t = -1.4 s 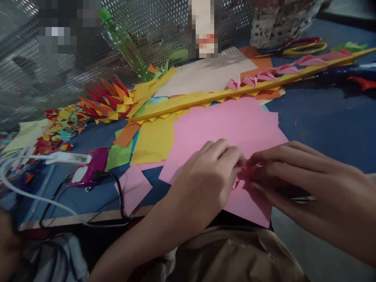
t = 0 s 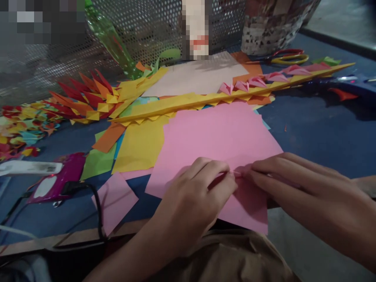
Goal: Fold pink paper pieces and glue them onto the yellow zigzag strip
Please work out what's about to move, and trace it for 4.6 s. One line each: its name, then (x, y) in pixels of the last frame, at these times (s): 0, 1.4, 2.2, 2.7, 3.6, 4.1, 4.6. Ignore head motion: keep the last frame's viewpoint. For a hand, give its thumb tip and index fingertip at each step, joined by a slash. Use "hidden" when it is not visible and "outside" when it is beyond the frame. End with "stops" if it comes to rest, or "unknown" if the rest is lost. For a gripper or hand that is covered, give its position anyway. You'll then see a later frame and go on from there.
folded pink paper piece: (236, 175) (235, 186) (230, 172) (236, 164) (195, 166) stops
yellow zigzag paper strip: (232, 97) (232, 97) (232, 97) (232, 97) (224, 92) (221, 90) (223, 126)
blue hot glue gun: (352, 89) (352, 89) (352, 89) (352, 89) (339, 94) (343, 84) (350, 65)
large pink paper sheet: (211, 157) (211, 157) (211, 157) (211, 157) (211, 157) (211, 157) (245, 201)
left hand: (225, 187)/(234, 182) (234, 194)/(230, 178) (226, 174)/(230, 178) (240, 169)/(257, 162) (205, 103)/(209, 96) (199, 90)/(205, 93) (211, 134)/(218, 130)
right hand: (270, 192)/(246, 185) (256, 206)/(251, 198) (247, 180)/(250, 183) (269, 167)/(264, 176) (332, 93)/(353, 103) unknown

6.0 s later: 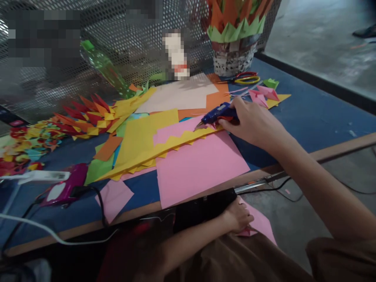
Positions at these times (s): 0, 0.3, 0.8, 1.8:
large pink paper sheet: (258, 221) (255, 223) (265, 230) hidden
left hand: (247, 227)/(249, 218) (251, 225)/(255, 216) (249, 248)/(252, 237) unknown

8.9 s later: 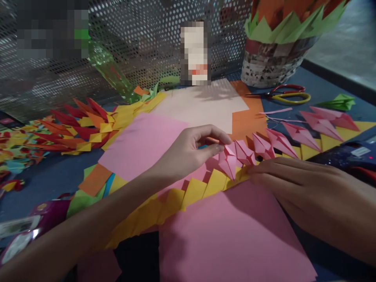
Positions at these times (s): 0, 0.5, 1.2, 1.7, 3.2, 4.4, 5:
folded pink paper piece: (228, 161) (229, 161) (230, 159) (251, 179) (236, 189) (229, 155) (234, 156)
left hand: (225, 147)/(230, 146) (224, 148)/(231, 147) (221, 144)/(227, 142) (219, 162)/(224, 161) (203, 188)/(214, 187) (229, 155)/(224, 156) (233, 165)/(236, 165)
right hand: (279, 189)/(246, 186) (277, 190)/(242, 180) (281, 191)/(251, 187) (274, 182)/(258, 168) (274, 198)/(271, 210) (253, 232)/(275, 243) (285, 193)/(256, 188)

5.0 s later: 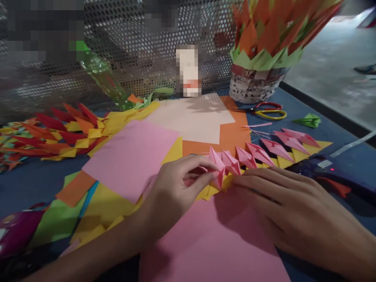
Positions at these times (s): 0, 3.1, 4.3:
left hand: (216, 174)/(219, 175) (202, 199)/(223, 186) (206, 198)/(223, 189)
right hand: (261, 202)/(237, 196) (261, 202)/(231, 195) (265, 194)/(226, 193)

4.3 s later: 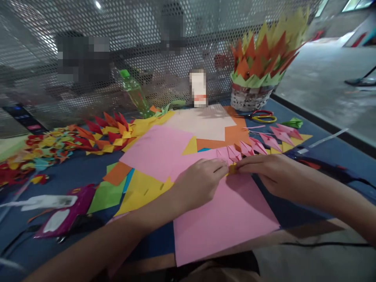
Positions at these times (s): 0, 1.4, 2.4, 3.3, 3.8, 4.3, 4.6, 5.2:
yellow zigzag paper strip: (231, 168) (230, 167) (228, 169) (229, 158) stops
small pink paper square: hidden (116, 226) (116, 226) (128, 228) (126, 233) (203, 191) (214, 193) (221, 210)
left hand: (217, 176)/(230, 171) (230, 185)/(231, 170) (181, 188)/(189, 180) (126, 262)/(130, 235) (113, 277)/(134, 247) (194, 202)/(201, 196) (208, 199)/(208, 181) (214, 220)/(214, 213)
right hand: (260, 170)/(232, 172) (259, 177)/(235, 173) (255, 180)/(234, 176) (243, 182)/(229, 169) (248, 185)/(229, 172) unknown

